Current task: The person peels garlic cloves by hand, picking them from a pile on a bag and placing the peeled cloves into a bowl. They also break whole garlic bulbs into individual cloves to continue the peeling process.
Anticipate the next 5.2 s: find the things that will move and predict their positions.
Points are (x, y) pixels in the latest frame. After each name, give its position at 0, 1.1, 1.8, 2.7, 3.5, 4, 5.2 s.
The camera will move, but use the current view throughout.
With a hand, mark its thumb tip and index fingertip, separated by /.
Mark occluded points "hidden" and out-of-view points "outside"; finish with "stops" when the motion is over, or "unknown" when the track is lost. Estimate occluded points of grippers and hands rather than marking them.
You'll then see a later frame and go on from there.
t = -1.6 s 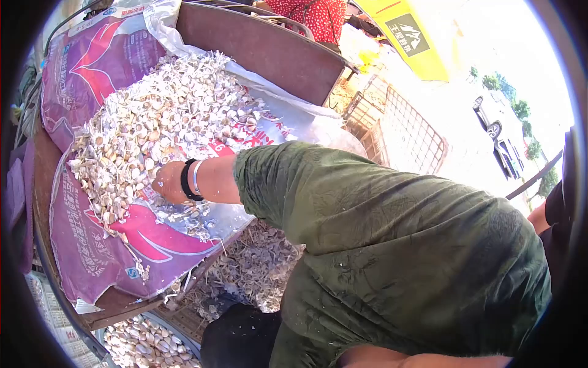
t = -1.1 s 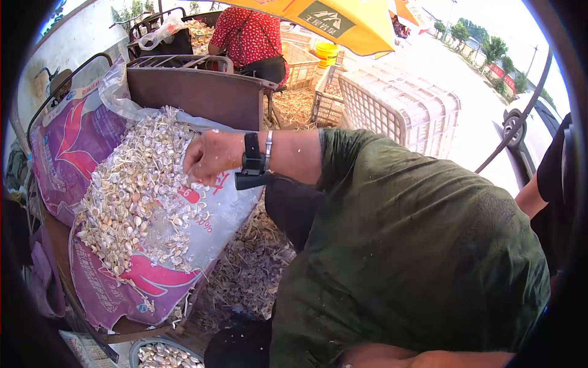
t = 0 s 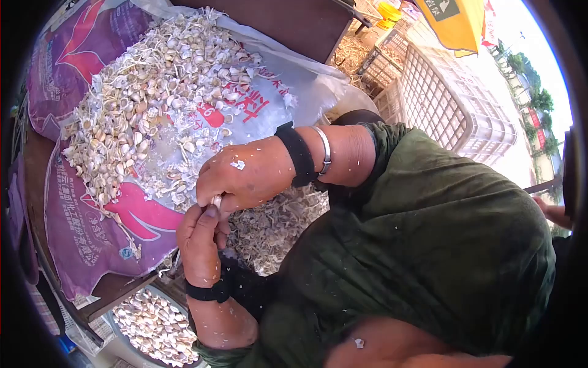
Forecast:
garlic clove: (216, 201) (219, 239) (158, 334) hidden hidden hidden hidden
handful of garlic cloves: hidden hidden hidden (220, 233) (209, 247) (206, 240) (185, 250)
left hand: (208, 204)/(221, 211) (202, 205)/(225, 215) (129, 320)/(146, 318) (217, 232)/(234, 232) (199, 227)/(206, 214) (198, 224)/(204, 217) (160, 236)/(176, 223)
right hand: (226, 212)/(212, 207) (220, 224)/(219, 219) (193, 142)/(189, 141) (220, 228)/(215, 228) (193, 154)/(191, 153) (193, 161)/(189, 159) (140, 170)/(139, 169)

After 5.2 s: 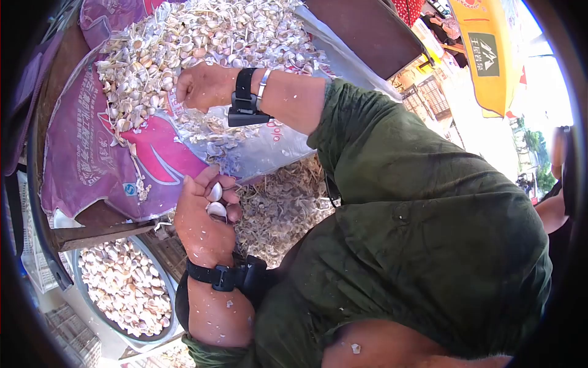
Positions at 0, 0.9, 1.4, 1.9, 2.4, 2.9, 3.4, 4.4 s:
handful of garlic cloves: (216, 202) (203, 201) (223, 186) (233, 176) (236, 171) (224, 168) (229, 170) (239, 178)
left hand: (193, 177)/(216, 170) (182, 176)/(199, 175) (205, 161)/(221, 166) (220, 154)/(234, 158) (229, 147)/(237, 149) (217, 145)/(225, 146) (221, 144)/(230, 147) (233, 152)/(246, 162)
right hand: (189, 105)/(186, 105) (285, 191)/(264, 184) (289, 54)/(287, 48) (231, 83)/(223, 60) (251, 74)/(245, 66) (213, 129)/(205, 127) (273, 78)/(267, 77) (284, 140)/(283, 140)

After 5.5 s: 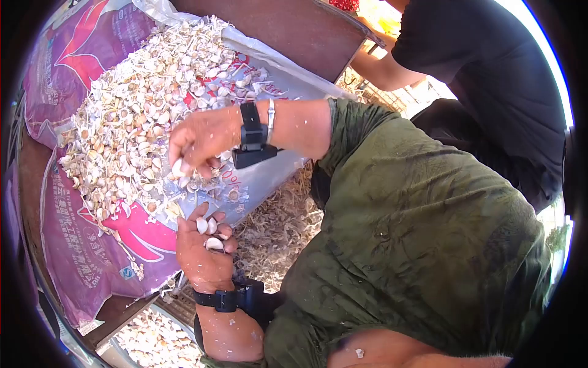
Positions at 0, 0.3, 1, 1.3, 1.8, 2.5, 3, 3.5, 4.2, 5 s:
handful of garlic cloves: (210, 234) (213, 242) (208, 243) (208, 231) (201, 222) (206, 225) (196, 219) (197, 225) (206, 227) (188, 232)
left hand: (185, 217)/(204, 207) (197, 226)/(207, 218) (191, 223)/(206, 224) (190, 211)/(203, 205) (184, 203)/(192, 201) (191, 209)/(200, 207) (181, 206)/(189, 195) (179, 206)/(192, 208) (194, 205)/(200, 197) (174, 222)/(183, 210)
right hand: (189, 168)/(181, 168) (186, 117)/(183, 117) (185, 98)/(182, 97) (185, 127)/(184, 126) (203, 198)/(194, 193) (230, 207)/(238, 207) (204, 109)/(200, 110) (189, 111)/(189, 111) (211, 205)/(210, 190) (202, 75)/(196, 73)

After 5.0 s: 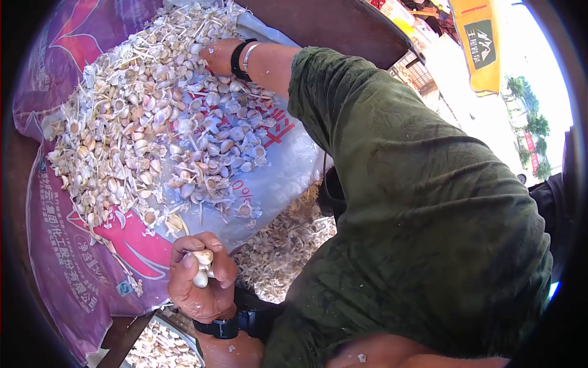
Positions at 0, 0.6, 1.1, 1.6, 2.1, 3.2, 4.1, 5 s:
handful of garlic cloves: (202, 268) (219, 253) (233, 259) (226, 261) (237, 269) hidden hidden hidden
left hand: (184, 256)/(194, 242) (201, 237)/(209, 223) (203, 233)/(223, 225) (199, 248)/(219, 241) (210, 257)/(228, 245) outside (184, 283)/(190, 262) (219, 256)/(230, 252)
right hand: (213, 66)/(206, 63) (218, 93)/(213, 89) (248, 252)/(233, 253) (234, 135)/(227, 135) (235, 250)/(228, 241) (199, 185)/(192, 175) (242, 212)/(242, 204) (234, 256)/(225, 255)

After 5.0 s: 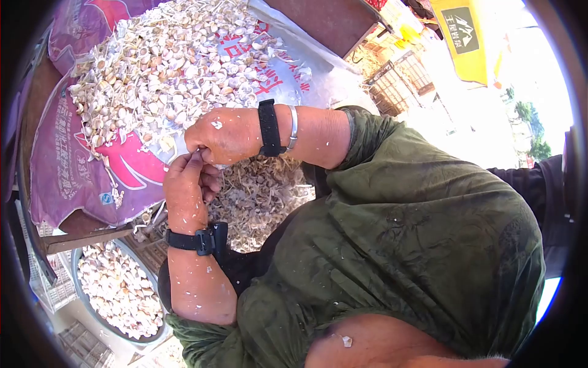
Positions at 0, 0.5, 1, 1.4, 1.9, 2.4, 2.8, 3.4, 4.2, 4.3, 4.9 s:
pinkish garlic clove: (199, 152) (184, 179) (180, 188) (177, 195) (173, 203) (174, 199) (179, 206) (179, 200) (188, 192) stops
garlic clove: hidden hidden hidden hidden (169, 112) (152, 121) (156, 161) (238, 352) (186, 182) (185, 182) (200, 183)
left hand: (197, 153)/(207, 156) (170, 169)/(190, 172) (168, 166)/(179, 169) (160, 180)/(172, 180) (153, 174)/(171, 178) (157, 170)/(169, 167) (160, 178)/(175, 177) (161, 173)/(175, 170) (177, 168)/(185, 162) (177, 167)/(185, 162) (186, 171)/(197, 170)
right hand: (209, 154)/(201, 153) (193, 178)/(194, 175) unknown

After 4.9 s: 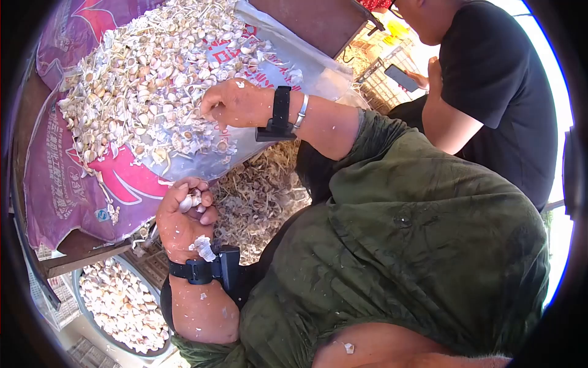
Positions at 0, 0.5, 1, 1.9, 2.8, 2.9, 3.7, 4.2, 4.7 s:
pinkish garlic clove: (187, 203) (182, 190) (184, 178) (215, 216) hidden hidden hidden hidden hidden
garlic clove: (196, 196) (189, 182) hidden hidden hidden hidden hidden hidden hidden
garlic clove: hidden (178, 107) (178, 121) (219, 190) hidden hidden hidden hidden hidden
garlic clove: hidden hidden hidden hidden hidden hidden (221, 141) (206, 173) hidden
left hand: (181, 184)/(192, 183) (180, 174)/(184, 166) (176, 154)/(183, 148) (207, 189)/(218, 184) (113, 327)/(115, 311) (116, 333)/(114, 316) (206, 152)/(212, 146) (196, 170)/(209, 166) outside
right hand: (212, 115)/(208, 115) (186, 110)/(180, 105) (189, 116)/(177, 115) (234, 184)/(220, 182) (231, 110)/(224, 110) (226, 110)/(219, 110) (228, 140)/(223, 144) (217, 127)/(218, 128) (212, 116)/(204, 114)

